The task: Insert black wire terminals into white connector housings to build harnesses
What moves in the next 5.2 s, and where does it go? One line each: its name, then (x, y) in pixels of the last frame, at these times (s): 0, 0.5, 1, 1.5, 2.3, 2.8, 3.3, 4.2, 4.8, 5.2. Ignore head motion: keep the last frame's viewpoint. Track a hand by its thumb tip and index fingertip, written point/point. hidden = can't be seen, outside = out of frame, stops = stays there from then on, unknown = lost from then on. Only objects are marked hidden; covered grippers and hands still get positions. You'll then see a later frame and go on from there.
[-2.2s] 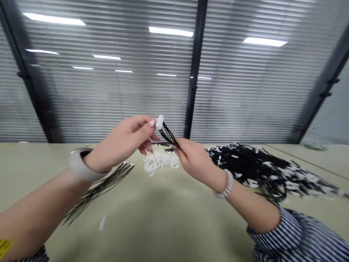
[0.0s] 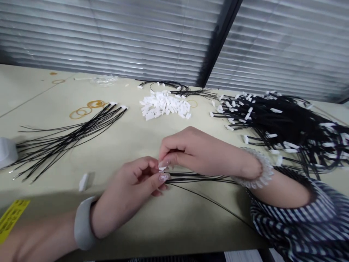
black wire bundle with white connector: (196, 178) (197, 180) (196, 180) (187, 185) (202, 183) (191, 187) (189, 192) (188, 179) (191, 181) (188, 180)
small white connector housing: (162, 167) (164, 172) (160, 173) (157, 173) (158, 162) (158, 162) (158, 163) (154, 157) (155, 157) (156, 159)
left hand: (170, 174)/(165, 177) (171, 178)/(168, 184) (168, 179)/(167, 185) (161, 179)/(163, 186) (166, 170)/(166, 180) (165, 171)/(166, 180) (168, 171)/(165, 186) (161, 164)/(163, 170) (162, 165)/(164, 171) (165, 167)/(165, 174)
right hand: (165, 160)/(164, 167) (164, 161)/(159, 159) (170, 177)/(180, 176) (178, 173)/(184, 181) (245, 95)/(238, 85) (179, 154)/(181, 161) (172, 155)/(172, 162) (205, 159)/(206, 171) (188, 149)/(188, 153) (183, 153)/(184, 162)

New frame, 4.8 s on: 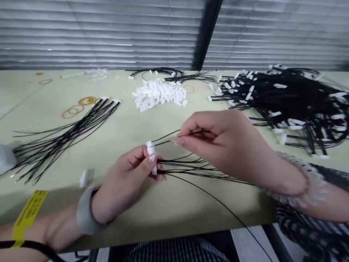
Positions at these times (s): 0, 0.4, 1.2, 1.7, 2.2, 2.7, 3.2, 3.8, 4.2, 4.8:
black wire bundle with white connector: (188, 167) (186, 167) (191, 173) (196, 170) (184, 160) (196, 157) (187, 164) (185, 165) stops
left hand: (158, 154)/(161, 160) (160, 156)/(162, 164) (162, 161)/(162, 172) (162, 159)/(163, 165) (165, 154)/(164, 160) (160, 152)/(162, 159) (160, 154)/(164, 159) (158, 156)/(163, 160) stops
right hand: (181, 134)/(182, 139) (178, 140)/(181, 149) (170, 141)/(172, 137) (186, 112)/(197, 101) (193, 160)/(201, 167) (280, 74)/(256, 47) (179, 129)/(179, 138) (178, 132)/(178, 139) (182, 136)/(176, 138) (183, 138)/(178, 141)

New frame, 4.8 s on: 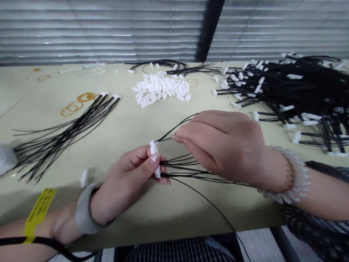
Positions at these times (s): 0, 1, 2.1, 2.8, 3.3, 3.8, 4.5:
black wire bundle with white connector: (188, 167) (179, 161) (180, 157) (193, 156) (182, 164) (181, 165) (174, 172)
small white connector housing: (153, 147) (152, 147) (151, 146) (153, 147) (153, 150) (155, 151) (152, 155)
left hand: (161, 156)/(166, 163) (162, 155)/(164, 163) (162, 153)/(162, 162) (163, 154)/(164, 162) (166, 157)/(166, 165) (166, 158)/(166, 167) (164, 160)/(165, 173)
right hand: (187, 137)/(182, 140) (185, 163)/(196, 168) (188, 159)/(200, 168) (239, 70)/(194, 72) (172, 136)/(183, 147) (172, 136)/(187, 147) (160, 145)/(173, 155)

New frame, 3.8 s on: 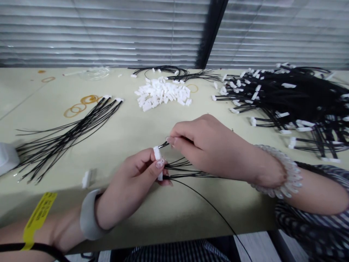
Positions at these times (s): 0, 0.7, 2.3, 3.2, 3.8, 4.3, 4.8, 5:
black wire bundle with white connector: (183, 167) (175, 174) (192, 151) (183, 166) (184, 167) (182, 153) (191, 149) (193, 151)
small white connector housing: (157, 153) (154, 157) (148, 146) (156, 152) (155, 153) (151, 147) stops
left hand: (168, 160)/(168, 169) (166, 162)/(167, 174) (159, 151)/(160, 159) (165, 160)/(169, 167) (165, 158)/(167, 169) (160, 154)/(162, 162) stops
right hand: (174, 139)/(189, 150) (163, 147)/(175, 157) unknown

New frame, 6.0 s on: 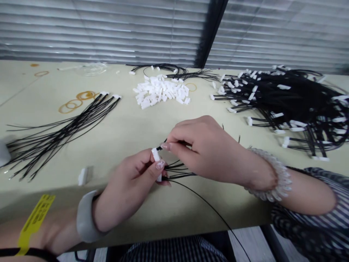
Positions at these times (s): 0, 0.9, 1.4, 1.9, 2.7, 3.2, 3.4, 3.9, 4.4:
black wire bundle with white connector: (177, 170) (191, 145) (193, 138) (193, 141) (179, 155) (178, 156) (177, 157) (176, 158) (175, 159)
small white connector housing: (156, 154) (145, 142) (144, 148) (146, 147) (152, 143) stops
left hand: (166, 159)/(166, 170) (153, 148)/(156, 155) (154, 154)/(159, 158) (154, 153)/(159, 158) (154, 149)/(161, 159) (155, 150)/(161, 160) (155, 150)/(163, 160) (155, 151)/(161, 159) (154, 150)/(160, 161)
right hand: (171, 143)/(182, 155) (203, 120)/(207, 129) (176, 167)/(182, 175) (183, 156)/(179, 166) (183, 148)/(181, 153) (181, 145)/(180, 151) (181, 144)/(180, 150) (182, 148)/(181, 154) (181, 149)/(182, 159)

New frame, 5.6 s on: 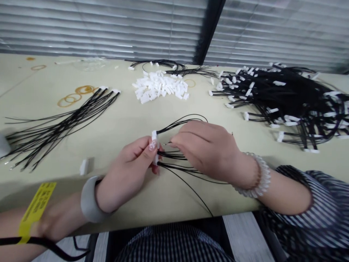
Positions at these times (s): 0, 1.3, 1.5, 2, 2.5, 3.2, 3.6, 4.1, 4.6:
black wire bundle with white connector: (176, 156) (173, 166) (175, 161) (181, 146) (178, 146) (180, 145) (171, 150) (170, 153) (172, 163)
small white connector housing: (154, 136) (158, 140) (155, 135) (148, 132) (148, 133) (147, 132) (148, 134) (150, 135) (154, 138)
left hand: (158, 141)/(162, 154) (160, 146)/(160, 163) (159, 141)/(161, 155) (152, 136)/(158, 147) (154, 139)/(158, 149) (150, 136)/(156, 147) (153, 139)/(159, 150) (155, 140)/(160, 152) (160, 146)/(160, 158)
right hand: (178, 143)/(177, 148) (172, 153)/(169, 156) (175, 141)/(173, 146) (202, 162)/(213, 170) (184, 155)/(193, 165) (201, 111)/(190, 96) (174, 136)/(190, 149) (169, 137)/(181, 148) (168, 146)/(171, 152)

